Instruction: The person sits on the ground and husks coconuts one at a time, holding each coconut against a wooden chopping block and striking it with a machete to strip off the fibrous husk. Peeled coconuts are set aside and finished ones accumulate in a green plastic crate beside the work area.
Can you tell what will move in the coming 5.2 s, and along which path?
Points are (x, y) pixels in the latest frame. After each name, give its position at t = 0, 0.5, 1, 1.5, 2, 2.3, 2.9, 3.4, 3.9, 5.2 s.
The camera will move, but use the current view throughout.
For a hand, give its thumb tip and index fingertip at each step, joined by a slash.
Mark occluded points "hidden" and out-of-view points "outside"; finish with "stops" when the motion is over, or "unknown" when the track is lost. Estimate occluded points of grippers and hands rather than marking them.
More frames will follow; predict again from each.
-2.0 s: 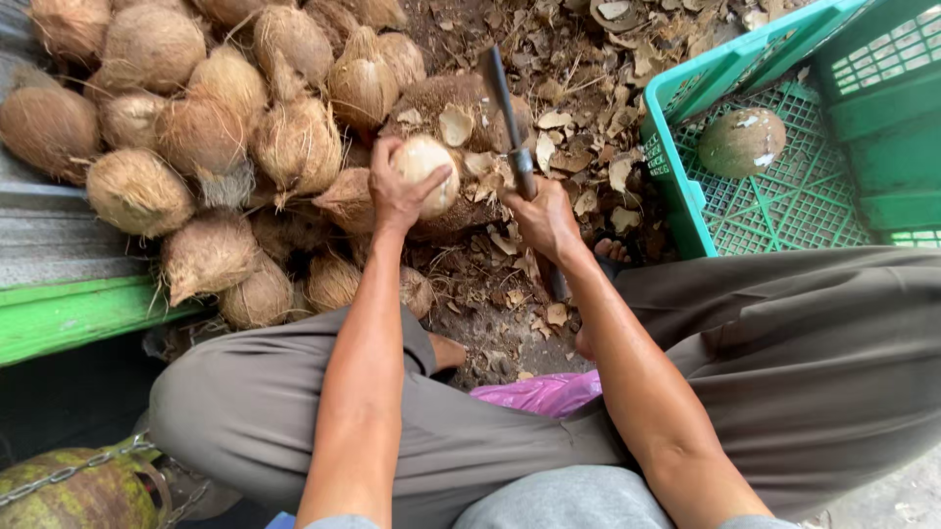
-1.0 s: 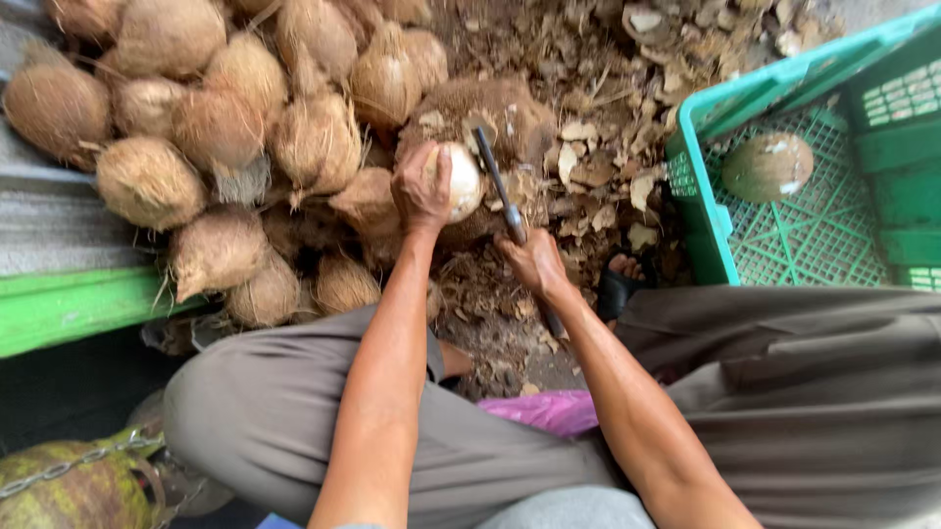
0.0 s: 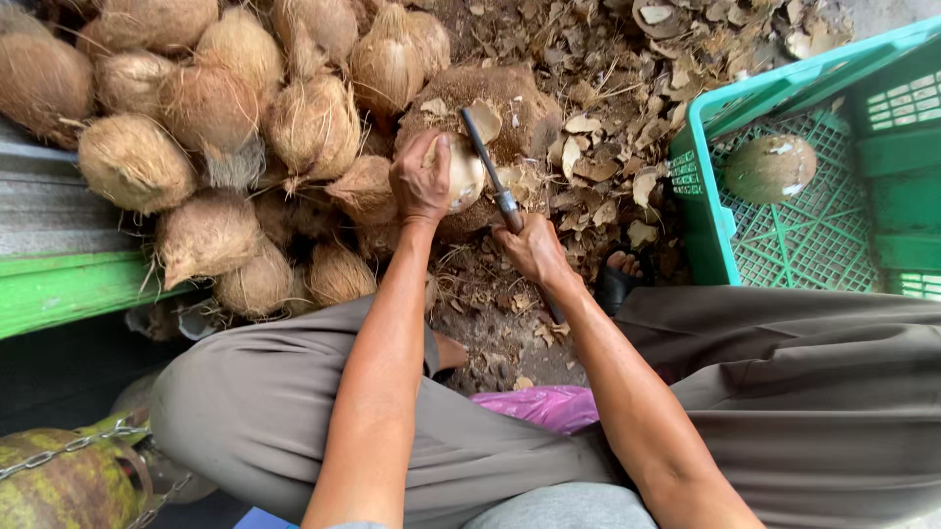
machete with wooden handle: (507, 207) (527, 164) (514, 204) (508, 205) (568, 154) (544, 171) (510, 193) (510, 198) (515, 205) (511, 206)
left hand: (437, 138)/(441, 135) (440, 138)/(442, 132) (442, 145)/(442, 140) (441, 136)/(439, 131) (472, 143)/(451, 135) (446, 137)/(432, 157) (426, 132)/(425, 152) (431, 128)/(417, 146) (433, 121)/(426, 137) (433, 132)/(423, 144)
right hand: (496, 229)/(507, 241) (500, 204)/(511, 229) (496, 222)/(514, 243) (489, 228)/(509, 243) (528, 182)/(542, 211) (523, 197)/(539, 208) (492, 213)/(506, 234) (496, 215)/(504, 232) (495, 228)/(520, 238) (498, 232)/(506, 243)

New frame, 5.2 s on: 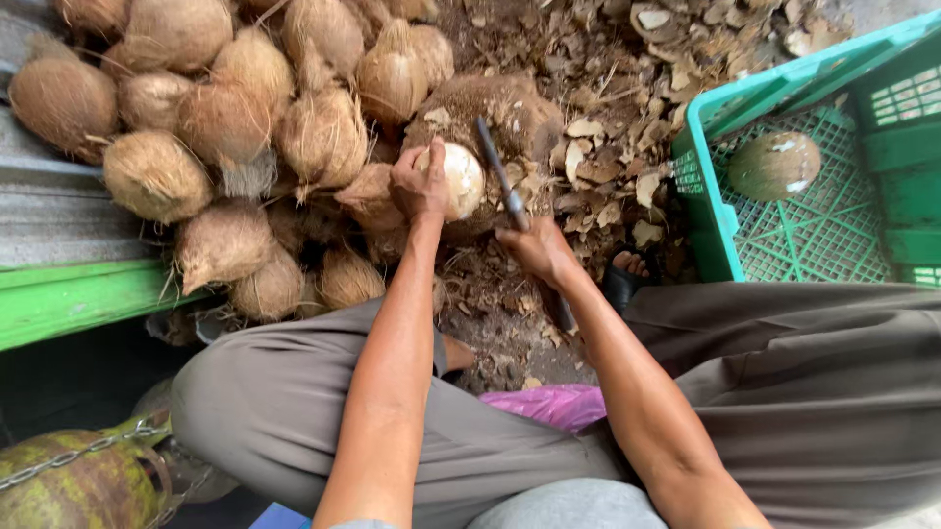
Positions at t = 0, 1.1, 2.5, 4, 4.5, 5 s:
machete with wooden handle: (516, 210) (509, 210) (531, 190) (504, 215) (511, 219) (515, 206)
pale peeled coconut: (448, 181) (445, 182) (438, 185) (446, 184) (445, 185) (448, 201)
left hand: (439, 139)/(430, 151) (435, 138)/(430, 152) (470, 189)/(423, 132) (436, 141)/(429, 145) (438, 142)/(434, 141) (445, 170)/(426, 145)
right hand: (504, 236)/(513, 247) (496, 237)/(512, 251) (512, 212)/(527, 229) (501, 232)/(507, 246) (501, 242)/(512, 253) (507, 228)/(525, 245)

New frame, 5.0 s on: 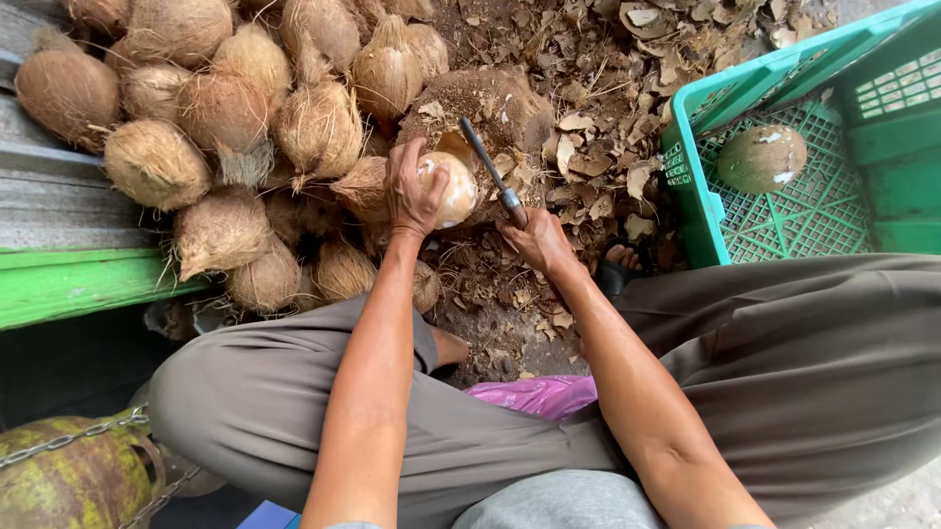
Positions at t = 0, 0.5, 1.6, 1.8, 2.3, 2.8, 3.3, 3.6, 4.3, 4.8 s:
machete with wooden handle: (510, 203) (495, 196) (526, 180) (534, 204) (533, 187) (548, 172) (527, 207) (570, 157) (595, 113) (584, 196)
pale peeled coconut: (441, 190) (428, 189) (434, 174) (518, 121) (770, 152) (738, 210) stops
brown fibrous coconut: (319, 128) (319, 128) (319, 128) (319, 128) (319, 128) (319, 128) (319, 128) (320, 128) (430, 158) (425, 176)
white-lined coconut shell piece: (457, 145) (457, 145) (457, 145) (457, 145) (457, 145) (457, 145) (457, 145) (543, 44) (555, 43) (555, 43)
left hand: (441, 167)/(422, 143) (410, 176)/(409, 182) (421, 152)/(393, 162) (533, 125)/(471, 91) (775, 208)/(849, 117) (474, 131)/(468, 130) (404, 107)/(308, 123) (397, 118)/(300, 126) (480, 138)/(407, 105) (454, 162)/(402, 128)
right hand: (502, 225)/(520, 241) (481, 215)/(500, 234) (511, 198)/(517, 209) (508, 199)/(520, 213) (513, 202)/(531, 216) (526, 191)/(535, 206) (525, 224)/(536, 233) (553, 176)/(566, 192) (569, 142)/(584, 148) (576, 228)/(589, 231)

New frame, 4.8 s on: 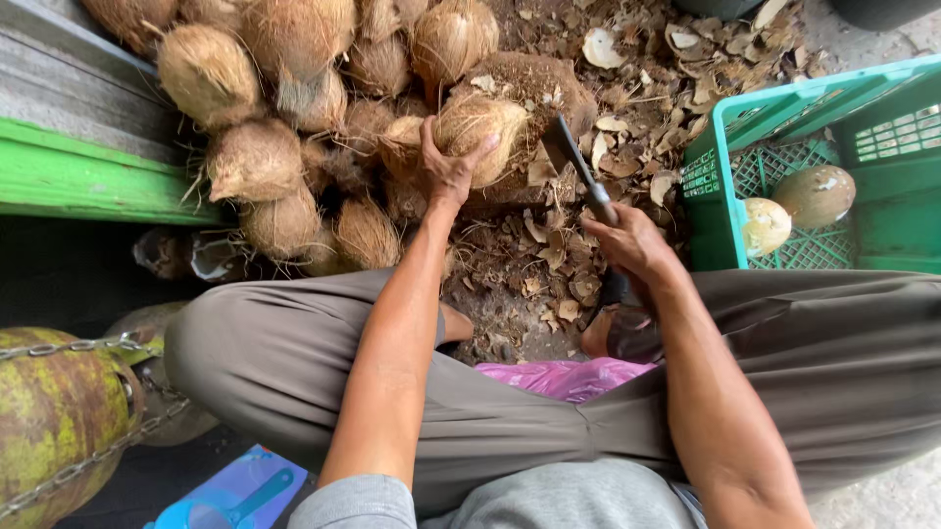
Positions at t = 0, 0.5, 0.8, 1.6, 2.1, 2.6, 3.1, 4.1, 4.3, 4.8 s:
machete with wooden handle: (600, 200) (587, 195) (662, 176) (649, 136) (581, 168) (549, 213) (623, 148) (545, 213) (557, 190) (535, 220)
brown fibrous coconut: (479, 138) (483, 141) (484, 145) (498, 144) (504, 149) (504, 149) (511, 153) (499, 154) (506, 153) (490, 151)
left hand: (485, 144)/(434, 106) (485, 138)/(434, 107) (487, 143)/(438, 106) (467, 111)/(460, 133) (471, 124)/(461, 130) (500, 116)/(461, 108) (479, 121)/(466, 122) (496, 138)/(468, 123) (500, 137)/(472, 121) (470, 132)/(438, 125)
right hand: (588, 229)/(600, 235) (572, 218)/(586, 229) (631, 191)/(643, 206) (594, 159)/(587, 186) (553, 178)/(557, 203) (528, 225)/(539, 246) (572, 176)/(574, 213) (523, 234)/(535, 246) (534, 211)/(549, 226) (520, 240)/(532, 249)

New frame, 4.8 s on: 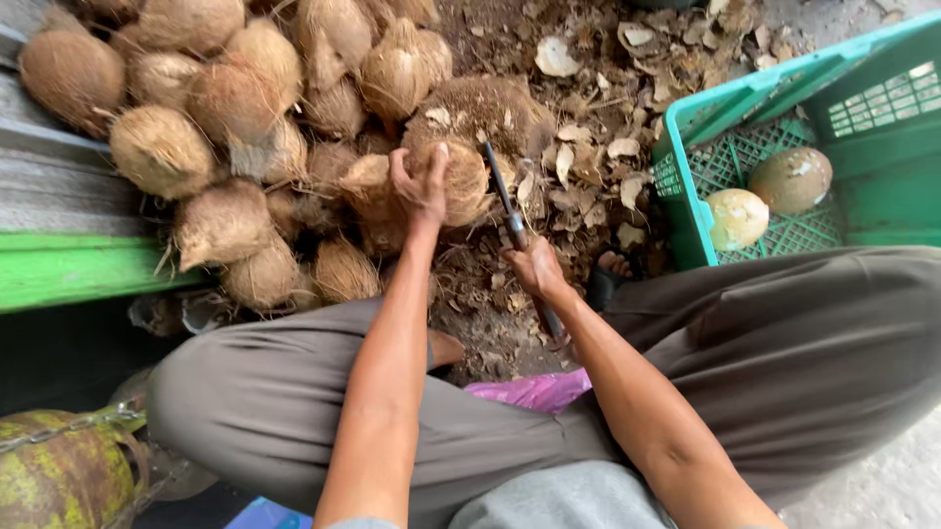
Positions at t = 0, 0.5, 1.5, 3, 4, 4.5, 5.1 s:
machete with wooden handle: (518, 229) (514, 232) (517, 221) (569, 207) (569, 207) (571, 201) (585, 87)
brown fibrous coconut: (448, 181) (430, 162) (448, 176) (461, 169) (459, 157) (453, 160) (461, 176)
left hand: (441, 152)/(410, 148) (428, 134)/(409, 147) (449, 135)/(426, 137) (478, 140)/(455, 130) (489, 168)/(442, 113) (452, 138)/(428, 124) (466, 143)/(429, 141)
right hand: (507, 250)/(519, 257) (505, 256)/(513, 263) (498, 237)/(515, 255) (515, 196)/(529, 212) unknown

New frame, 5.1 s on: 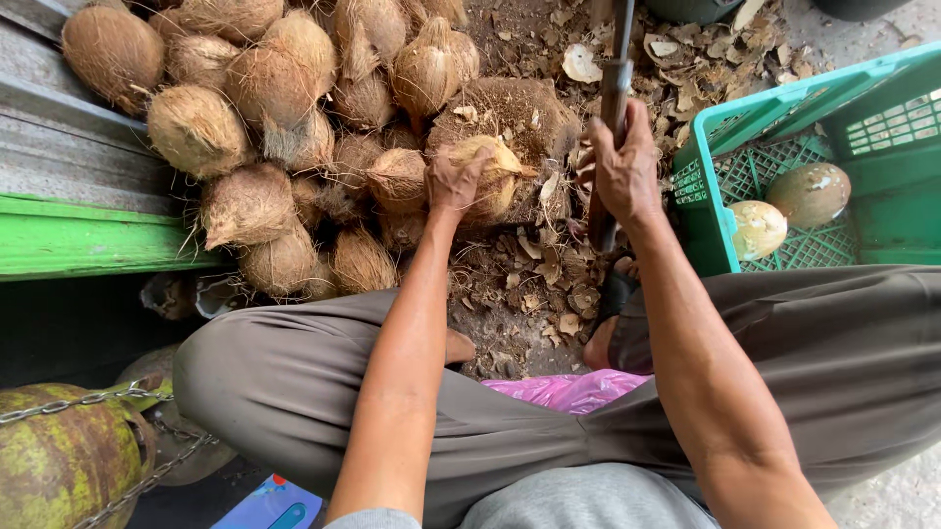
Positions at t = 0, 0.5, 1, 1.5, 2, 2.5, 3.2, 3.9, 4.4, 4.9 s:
machete with wooden handle: (616, 91) (552, 205) (554, 209) (543, 222) (548, 205) (547, 197) (542, 208) stops
left hand: (485, 145)/(448, 142) (465, 131)/(456, 153) (463, 139)/(450, 161) (452, 139)/(456, 155) (458, 126)/(464, 155) (454, 128)/(465, 151) (459, 128)/(470, 151) (461, 134)/(466, 156) (472, 125)/(472, 144) (453, 140)/(458, 155)
right hand: (599, 123)/(607, 121) (543, 227)/(551, 239) (539, 232)/(548, 249) (538, 242)/(549, 252) (537, 224)/(548, 238) (534, 226)/(543, 243) (535, 219)/(540, 237) (532, 234)/(538, 248) (529, 215)/(545, 238) (536, 235)/(546, 248)

